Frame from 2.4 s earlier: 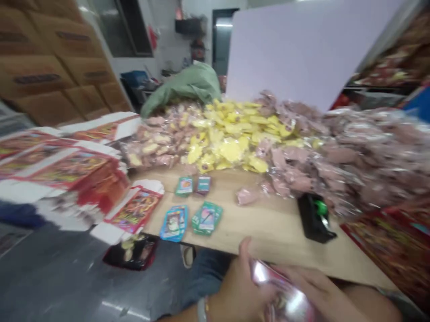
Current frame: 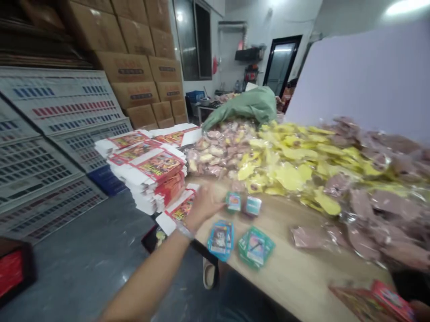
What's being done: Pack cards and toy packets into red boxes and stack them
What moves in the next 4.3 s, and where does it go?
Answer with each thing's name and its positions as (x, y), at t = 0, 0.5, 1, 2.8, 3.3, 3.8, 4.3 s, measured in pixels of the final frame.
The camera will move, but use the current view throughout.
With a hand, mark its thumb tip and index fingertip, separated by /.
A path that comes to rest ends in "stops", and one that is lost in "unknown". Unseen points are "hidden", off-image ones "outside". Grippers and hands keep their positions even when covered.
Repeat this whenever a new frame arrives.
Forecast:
red printed toy box: (181, 208) hidden hidden outside outside outside (385, 299)

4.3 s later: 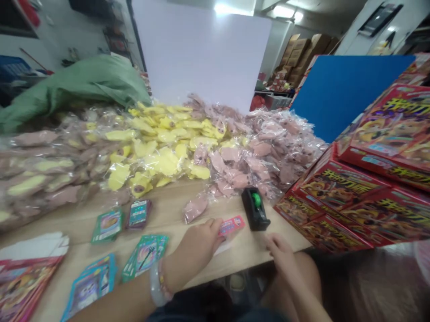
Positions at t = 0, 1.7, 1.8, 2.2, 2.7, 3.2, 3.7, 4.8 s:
red printed toy box: (228, 229) (208, 250) (208, 250) (208, 250) (233, 254) (199, 237) (206, 258) outside
pink toy in clear packet: (196, 208) (196, 208) (196, 208) (196, 208) (191, 204) (231, 236) hidden hidden
small bunch of picture cards: hidden hidden hidden (184, 220) (192, 204) (239, 233) hidden hidden
left hand: (224, 234)/(223, 228) (100, 236)/(96, 233) (99, 236)/(95, 233) (167, 243)/(178, 224) (224, 263)/(239, 232) (202, 259)/(209, 214) (212, 275)/(215, 228) outside/(222, 292)

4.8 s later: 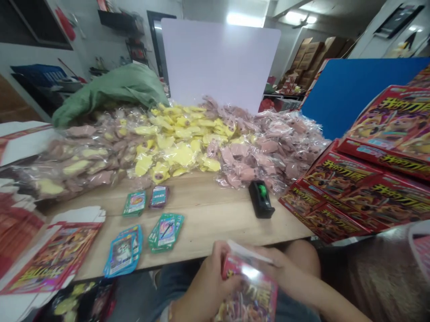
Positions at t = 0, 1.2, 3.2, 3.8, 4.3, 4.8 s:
red printed toy box: (247, 288) (246, 207) outside outside stops
red printed toy box: (55, 253) (55, 253) (396, 172) (353, 209) (276, 272) (265, 287)
left hand: (241, 282)/(232, 255) (243, 212)/(242, 204) (413, 190)/outside (362, 206)/(318, 171) (274, 281)/(249, 228) (255, 262)/(252, 255)
right hand: (255, 262)/(238, 248) (267, 205)/(269, 207) outside outside (307, 243)/(277, 236) (282, 259)/(263, 242)

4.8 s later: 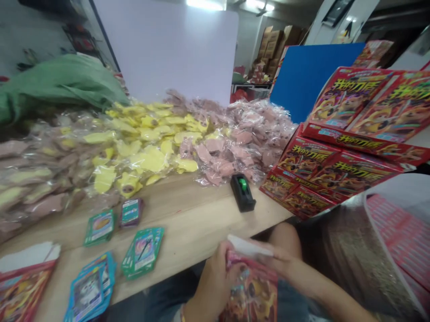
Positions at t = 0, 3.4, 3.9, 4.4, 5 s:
red printed toy box: (251, 286) (207, 214) (207, 214) (207, 218) (194, 199)
small bunch of picture cards: hidden hidden (135, 209) (181, 155) (221, 174)
left hand: (239, 263)/(236, 255) (94, 232)/(107, 228) (117, 214)/(125, 209) (205, 226)/(224, 216) (196, 214)/(191, 178)
right hand: (262, 257)/(244, 241) (120, 224)/(123, 220) (140, 202)/(142, 194) (183, 148)/(182, 147) (226, 165)/(227, 166)

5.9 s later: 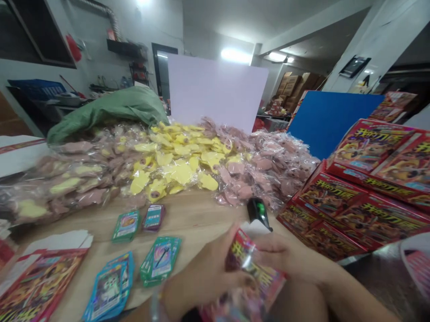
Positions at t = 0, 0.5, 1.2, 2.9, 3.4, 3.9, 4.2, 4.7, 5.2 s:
red printed toy box: (247, 277) (269, 309) outside hidden (267, 213) (382, 127) (381, 135) (368, 141) (368, 148)
red printed toy box: (37, 282) (37, 282) (37, 282) hidden hidden (337, 198) (328, 194) (345, 191) (262, 290)
left hand: (254, 283)/(242, 226) outside/(252, 299) outside/(234, 272) unknown

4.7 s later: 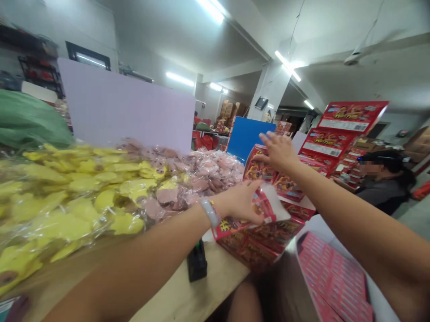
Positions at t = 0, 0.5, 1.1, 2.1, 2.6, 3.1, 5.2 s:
red printed toy box: (259, 165) (254, 176) (254, 176) (254, 176) (254, 176) hidden hidden
red printed toy box: (250, 215) outside outside (144, 300) (157, 314) outside (129, 321)
left hand: (261, 222)/(264, 182) outside outside (139, 312)/(145, 297) outside/(148, 321) outside outside/(151, 288)
right hand: (258, 156)/(265, 136) outside outside (199, 261)/(199, 265) (164, 316)/(173, 309) (115, 310)/(127, 302) (135, 226)/(137, 225)

